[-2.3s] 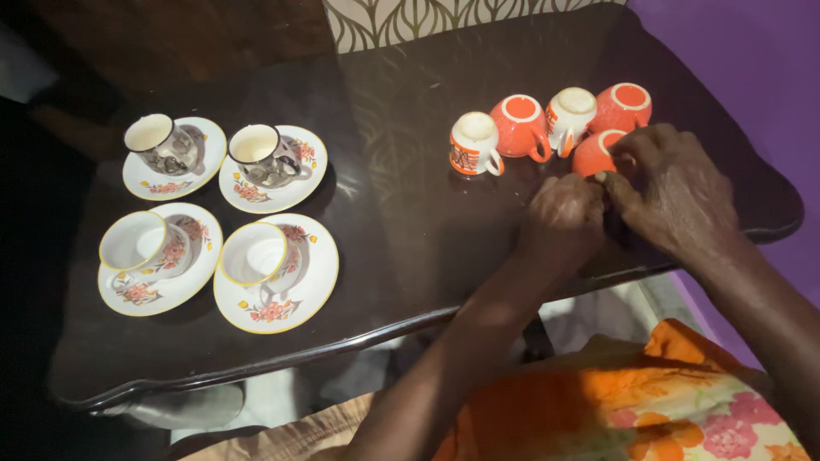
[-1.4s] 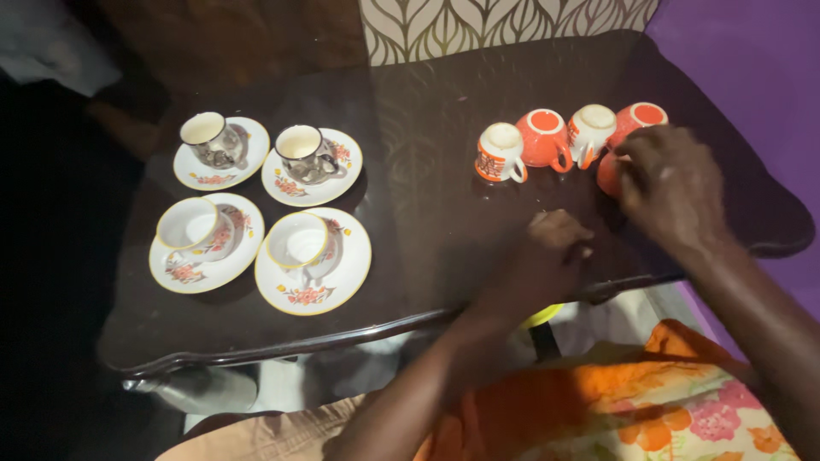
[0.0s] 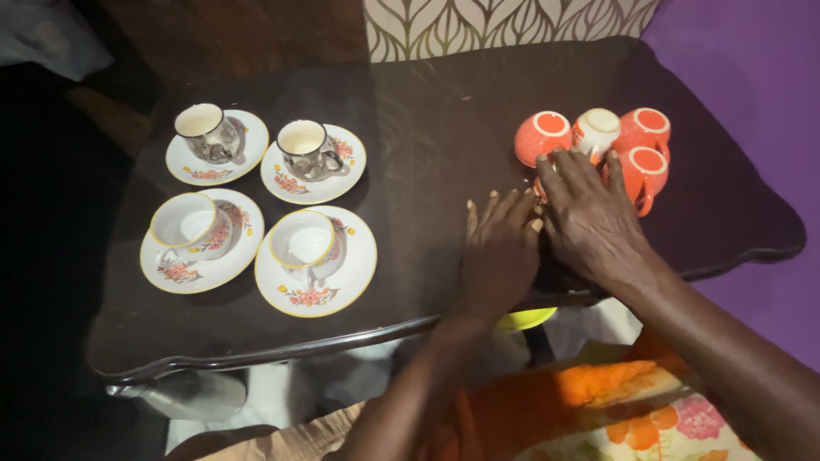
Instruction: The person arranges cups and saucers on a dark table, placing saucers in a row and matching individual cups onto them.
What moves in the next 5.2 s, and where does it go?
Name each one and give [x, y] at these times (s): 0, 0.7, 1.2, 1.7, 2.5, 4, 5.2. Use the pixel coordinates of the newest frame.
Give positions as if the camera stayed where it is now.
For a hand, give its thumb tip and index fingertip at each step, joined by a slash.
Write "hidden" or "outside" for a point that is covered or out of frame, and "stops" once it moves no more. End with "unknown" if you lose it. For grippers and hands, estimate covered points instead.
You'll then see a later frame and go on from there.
white mug with orange print: [545, 190] [555, 193] [559, 193] [587, 181] stops
white yellow-rimmed teacup: [305, 245] [305, 245] [305, 245] [305, 245] [347, 244] [456, 142] [463, 135]
white floral saucer: [315, 261] [315, 261] [315, 261] [315, 261] [354, 261] [455, 161] [462, 153]
left hand: [537, 222]/[529, 187] [538, 223]/[523, 186] [534, 246]/[528, 221] [251, 250]/[253, 257] [301, 267]/[290, 257] [444, 197]/[427, 175] [294, 221]/[259, 200]
right hand: [540, 216]/[546, 157] [560, 200]/[566, 149] [558, 195]/[569, 144] [395, 244]/[389, 233] [405, 247]/[409, 251] [489, 192]/[487, 183] [350, 181]/[357, 180]

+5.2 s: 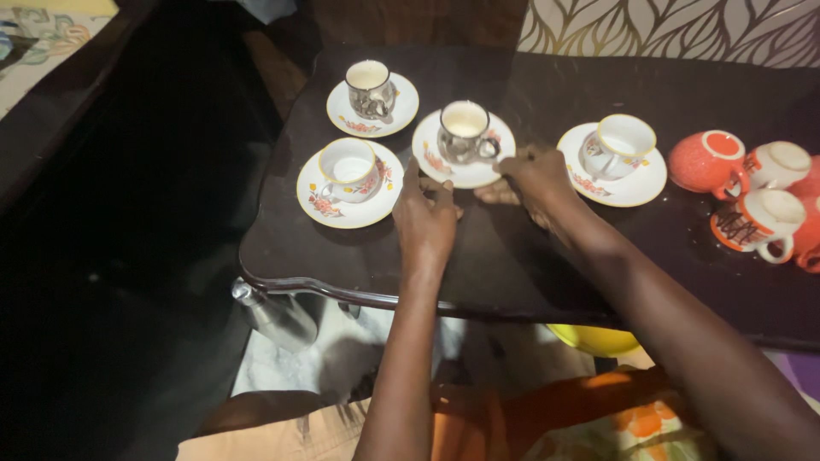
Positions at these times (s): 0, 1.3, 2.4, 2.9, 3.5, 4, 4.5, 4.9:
dark patterned black-rimmed cup: [465, 132] [669, 231] [695, 231] [701, 226] [707, 230] [702, 225] [695, 249] [695, 249]
white floral saucer: [464, 149] [663, 244] [688, 243] [693, 243] [680, 258] stops
left hand: [448, 184]/[419, 158] [608, 238]/[598, 239] [642, 248]/[638, 207] [650, 250]/[638, 210] [615, 223]/[598, 180] [590, 205]/[594, 170] [460, 200]/[466, 186] [339, 211]/[302, 197]
right hand: [499, 159]/[502, 161] [706, 262]/[721, 294] [709, 299]/[720, 303] [723, 266]/[729, 231] [721, 257]/[725, 229] [693, 276]/[687, 253] [529, 281]/[529, 271] [428, 200]/[423, 203]

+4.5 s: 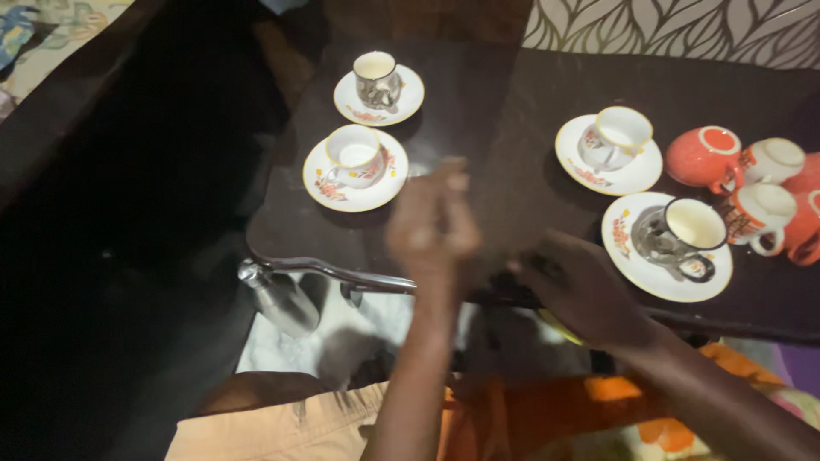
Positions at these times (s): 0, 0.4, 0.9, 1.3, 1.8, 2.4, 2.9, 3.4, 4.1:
white floral yellow-rimmed teacup: [355, 155] [355, 155] [393, 166] [449, 179] [508, 197] [536, 200] [545, 207] stops
white floral saucer: [355, 170] [354, 179] [395, 180] [447, 193] [504, 211] [533, 215] [537, 220] stops
grey patterned cup: [377, 79] [377, 79] [377, 79] [377, 79] [377, 79] [377, 79] [377, 79] [379, 89] [459, 104]
white floral saucer: [379, 95] [379, 95] [379, 95] [379, 95] [379, 95] [379, 95] [379, 95] [381, 105] [458, 121]
left hand: [449, 183]/[454, 170] [334, 196]/[298, 181] [371, 204]/[339, 178] [417, 212]/[386, 170] [465, 214]/[454, 174] [490, 210]/[485, 172] [358, 145]/[333, 122] [352, 117]/[349, 118] [424, 132]/[420, 121]
right hand: [518, 267]/[518, 258] [421, 186]/[417, 191] [439, 192]/[440, 187] [485, 222]/[488, 187] [543, 238]/[554, 208] [562, 243]/[566, 226] [570, 247]/[555, 206] [415, 160]/[421, 139] [429, 158]/[429, 133]

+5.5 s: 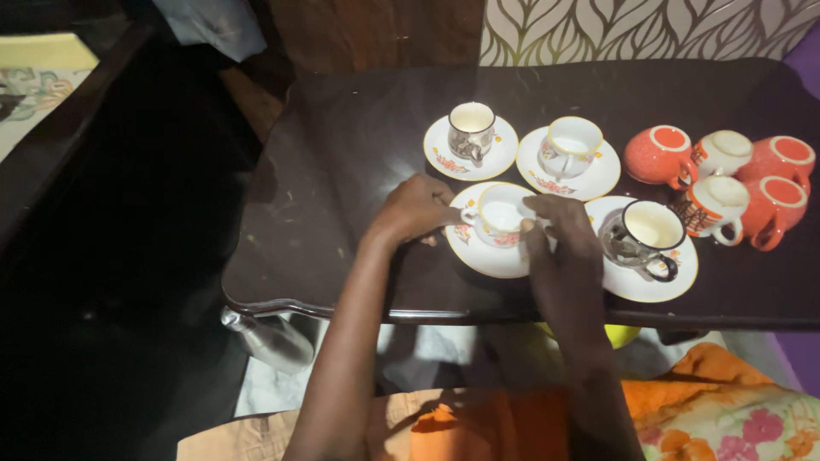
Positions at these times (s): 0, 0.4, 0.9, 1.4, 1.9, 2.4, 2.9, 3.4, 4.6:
white floral yellow-rimmed teacup: [502, 216] [499, 215] [486, 214] [486, 211] [497, 208] [509, 198] [531, 192] [537, 186] [531, 195]
white floral saucer: [498, 230] [492, 228] [483, 231] [479, 231] [473, 232] [507, 240] stops
left hand: [464, 217]/[453, 215] [458, 214]/[450, 218] [453, 208]/[445, 205] [448, 196]/[436, 188] [456, 194]/[451, 189] [533, 170]/[528, 154] [301, 443]/[291, 401] [154, 405]/[156, 382] [205, 349]/[214, 339]
right hand: [534, 222]/[532, 200] [519, 225]/[520, 199] [502, 239]/[502, 217] [496, 236]/[497, 214] [484, 238]/[483, 218] [510, 228]/[507, 202] [539, 219]/[536, 201] [537, 219]/[541, 197] [530, 225]/[534, 206]

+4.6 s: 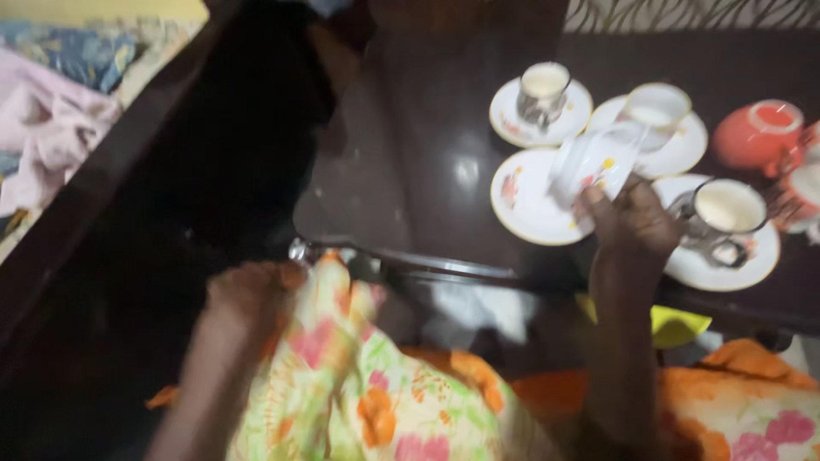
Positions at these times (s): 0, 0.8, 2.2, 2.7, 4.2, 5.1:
white floral yellow-rimmed teacup: [594, 166] [543, 203] [514, 194] [515, 190] [486, 191] [357, 150]
left hand: [266, 274]/[274, 268] [522, 156]/[541, 158] [491, 151]/[525, 159] [492, 156]/[526, 161] [455, 158]/[486, 154] [310, 162]/[318, 141]
right hand: [587, 193]/[594, 174] [521, 236]/[534, 203] [509, 240]/[524, 205] [508, 233]/[525, 206] [493, 230]/[506, 215] [368, 197]/[354, 162]

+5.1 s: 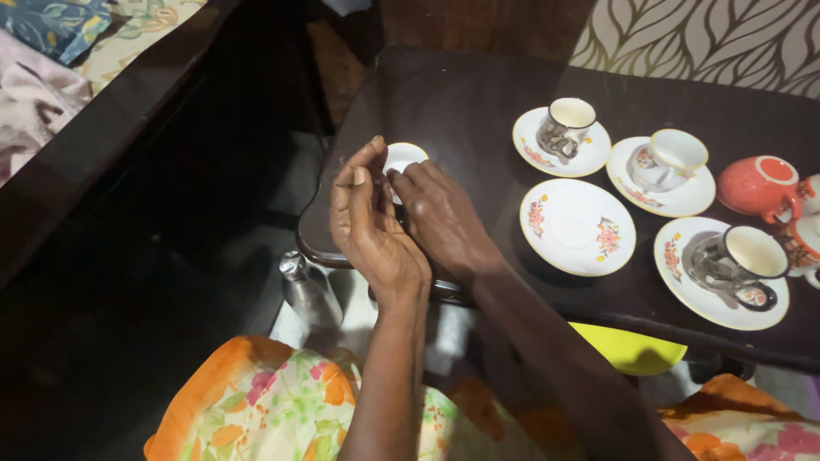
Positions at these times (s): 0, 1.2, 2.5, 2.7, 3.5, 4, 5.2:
white floral yellow-rimmed teacup: [404, 165] [392, 180] stops
white floral saucer: [577, 227] [511, 230] [496, 225] [513, 227] [500, 237] [564, 249] [555, 245]
left hand: [356, 175]/[366, 152] [481, 201]/[504, 203] [441, 204]/[476, 195] [464, 209]/[492, 200] [436, 197]/[482, 195] [531, 238]/[546, 228] [505, 223]/[519, 208]
right hand: [402, 214]/[391, 176] [491, 310]/[486, 247] [494, 305]/[485, 268] [523, 278]/[537, 236] [539, 321]/[524, 292] [619, 251]/[632, 197] [588, 268]/[617, 239]

